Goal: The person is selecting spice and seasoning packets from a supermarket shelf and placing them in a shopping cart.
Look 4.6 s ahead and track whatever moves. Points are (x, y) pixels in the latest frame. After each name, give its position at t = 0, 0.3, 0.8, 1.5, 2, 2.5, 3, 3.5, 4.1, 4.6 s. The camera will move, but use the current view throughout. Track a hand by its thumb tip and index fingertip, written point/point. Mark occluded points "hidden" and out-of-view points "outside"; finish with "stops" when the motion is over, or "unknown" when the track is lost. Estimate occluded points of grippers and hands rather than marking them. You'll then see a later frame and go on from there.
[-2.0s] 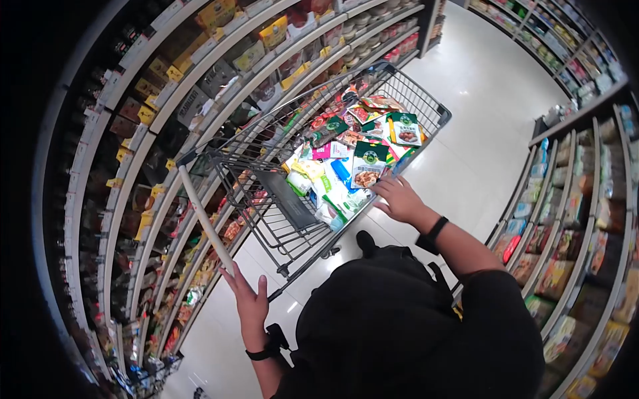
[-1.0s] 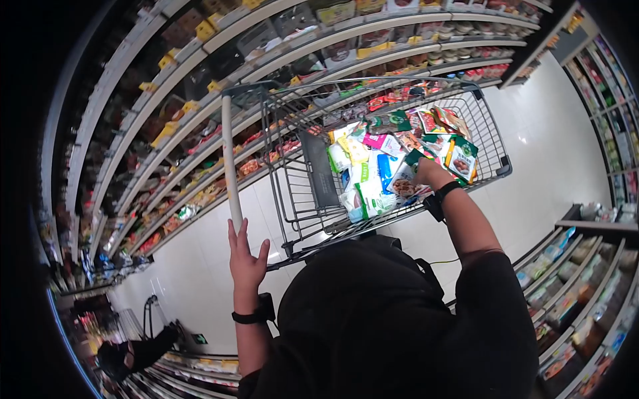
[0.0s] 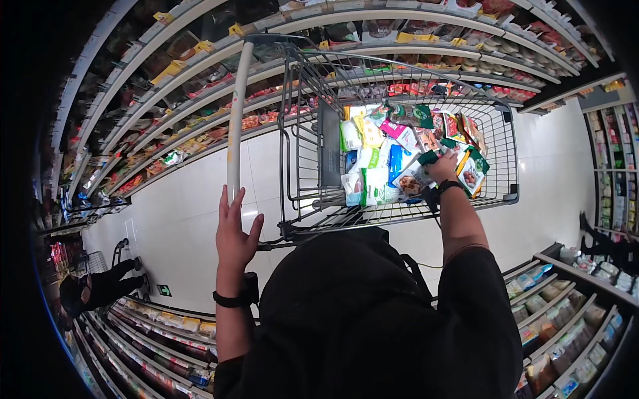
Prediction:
green and white mapo tofu seasoning packet: (417, 173) (409, 168) (334, 234) (264, 189) (253, 190) (260, 193) (261, 193) (264, 194) (194, 225) (125, 301)
green star anise packet with clear window: (409, 114) (409, 114) (409, 114) (409, 114) (409, 114) (409, 114) (411, 112) (417, 115) (309, 156) (136, 291)
left hand: (258, 216)/(242, 189) (260, 218)/(243, 190) (307, 248)/(282, 196) (259, 221)/(265, 216) (248, 219)/(256, 211) (253, 221)/(261, 215) (255, 222)/(260, 214) (258, 223)/(266, 216) (215, 258)/(218, 239) (145, 312)/(145, 299)
right hand: (431, 165)/(446, 152) (422, 164)/(427, 159) (356, 219)/(339, 212) (428, 154)/(436, 162) (430, 169)/(440, 181) (437, 156)/(445, 159) (419, 116)/(413, 123) (426, 117)/(418, 118) (331, 157)/(331, 117) (145, 299)/(127, 271)

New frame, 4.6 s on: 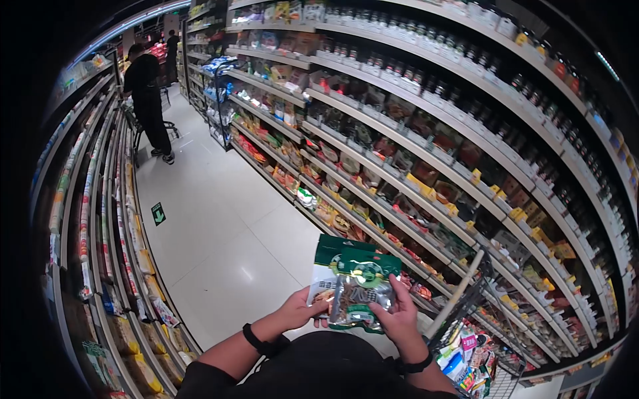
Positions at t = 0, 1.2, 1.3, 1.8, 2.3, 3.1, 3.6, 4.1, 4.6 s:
green and white mapo tofu seasoning packet: (329, 271) (287, 127) (294, 126) (310, 119) (294, 114) (279, 106) (290, 114) (298, 142) (282, 174)
green star anise packet with clear window: (362, 289) (303, 130) (311, 129) (315, 123) (297, 118) (283, 113) (291, 122) (292, 151) (279, 190)
left hand: (329, 304)/(334, 295) (295, 145)/(293, 140) (300, 142)/(299, 138) (297, 128)/(302, 128) (282, 119)/(282, 122) (269, 117)/(276, 116) (274, 125)/(281, 124) (273, 153)/(283, 153) (255, 191)/(272, 188)
right hand: (372, 307)/(390, 277) (309, 140)/(308, 138) (313, 138)/(313, 138) (305, 135)/(308, 134) (287, 128)/(288, 131) (281, 119)/(278, 123) (285, 126)/(281, 131) (281, 158)/(282, 160) (267, 203)/(273, 199)

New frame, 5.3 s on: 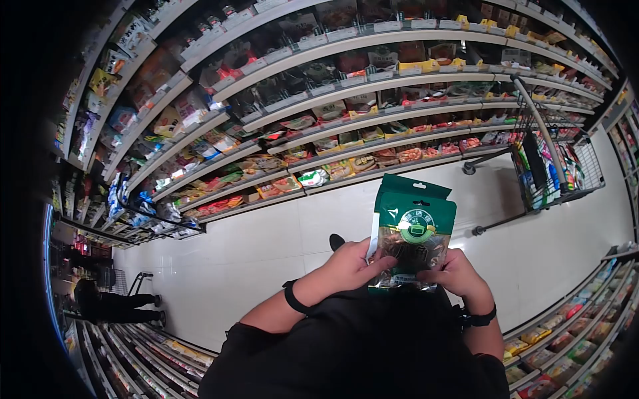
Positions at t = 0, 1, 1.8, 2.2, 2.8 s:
green and white mapo tofu seasoning packet: (384, 214) (316, 179) (233, 127) (220, 123) (222, 124)
green star anise packet with clear window: (411, 241) (348, 190) (284, 99) (285, 84) (293, 83)
left hand: (392, 264)/(382, 258) (327, 203)/(332, 201) (228, 142)/(232, 143) (221, 134)/(224, 134) (225, 134)/(226, 135)
right hand: (421, 278)/(420, 271) (376, 223)/(377, 216) (294, 101)/(294, 104) (292, 76)/(293, 79) (298, 77)/(297, 76)

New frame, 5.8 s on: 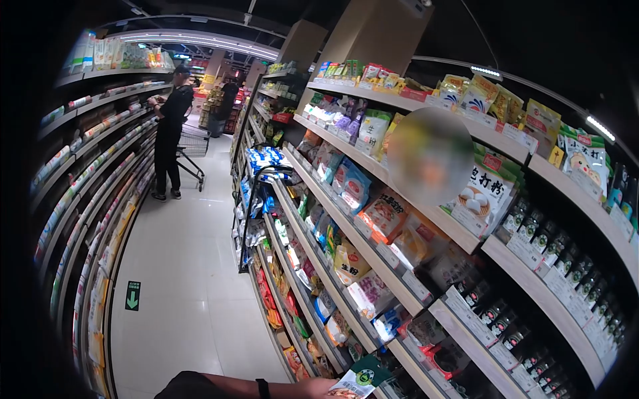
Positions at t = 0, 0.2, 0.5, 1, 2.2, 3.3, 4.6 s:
green and white mapo tofu seasoning packet: hidden (356, 380) (345, 370) (372, 394) hidden hidden hidden

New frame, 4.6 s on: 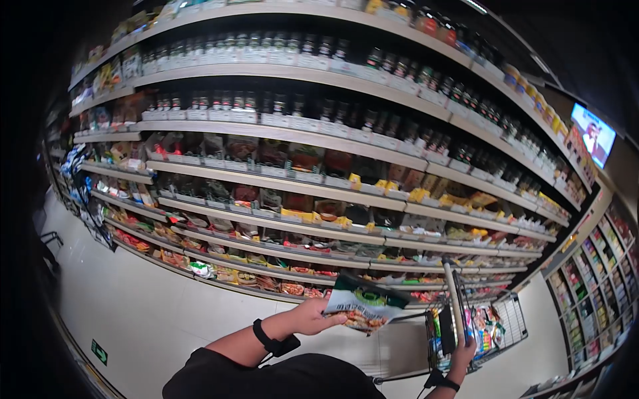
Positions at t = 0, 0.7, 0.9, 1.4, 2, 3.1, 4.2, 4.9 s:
wire shopping cart: (474, 324) (385, 335) stops
green and white mapo tofu seasoning packet: (363, 304) (209, 309) (195, 305) (175, 292) (171, 296) (167, 295) (178, 296) (222, 282)
left hand: (344, 321)/(348, 312) (196, 338)/(210, 328) (184, 333)/(195, 321) (169, 317)/(180, 315) (170, 339)/(177, 321) (165, 330)/(175, 325) (168, 332)/(175, 336) (203, 324)/(215, 330)
right hand: (460, 336)/(468, 336) (215, 322)/(217, 321) (203, 316)/(206, 316) (178, 328)/(182, 328) (175, 333)/(183, 339) (172, 331)/(177, 336) (179, 336)/(182, 337) (243, 325)/(245, 331)

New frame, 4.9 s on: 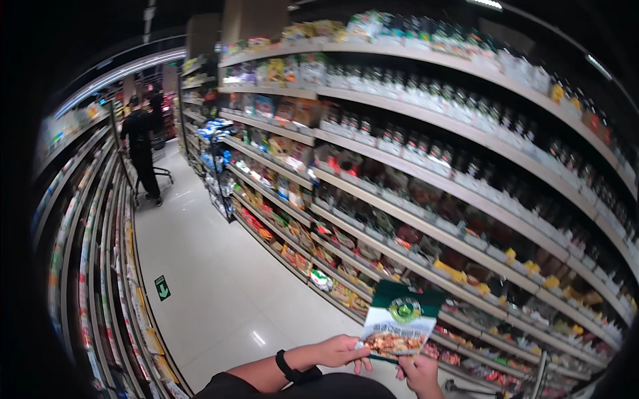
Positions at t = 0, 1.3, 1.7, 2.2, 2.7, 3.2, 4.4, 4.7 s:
green and white mapo tofu seasoning packet: (401, 320) (366, 339) (291, 323) (280, 315) (289, 310) (302, 314) (484, 357) (479, 349)
left hand: (369, 351)/(373, 358) (353, 365)/(362, 354) (282, 348)/(290, 332) (268, 334)/(277, 325) (262, 328)/(271, 327) (273, 332)/(282, 330) (469, 360)/(474, 349) (469, 342)/(467, 340)
right hand: (401, 361)/(397, 365) (372, 360)/(370, 350) (290, 344)/(294, 334) (272, 343)/(275, 338) (281, 331)/(282, 328) (293, 337)/(293, 333) (491, 364)/(484, 370) (482, 355)/(479, 355)

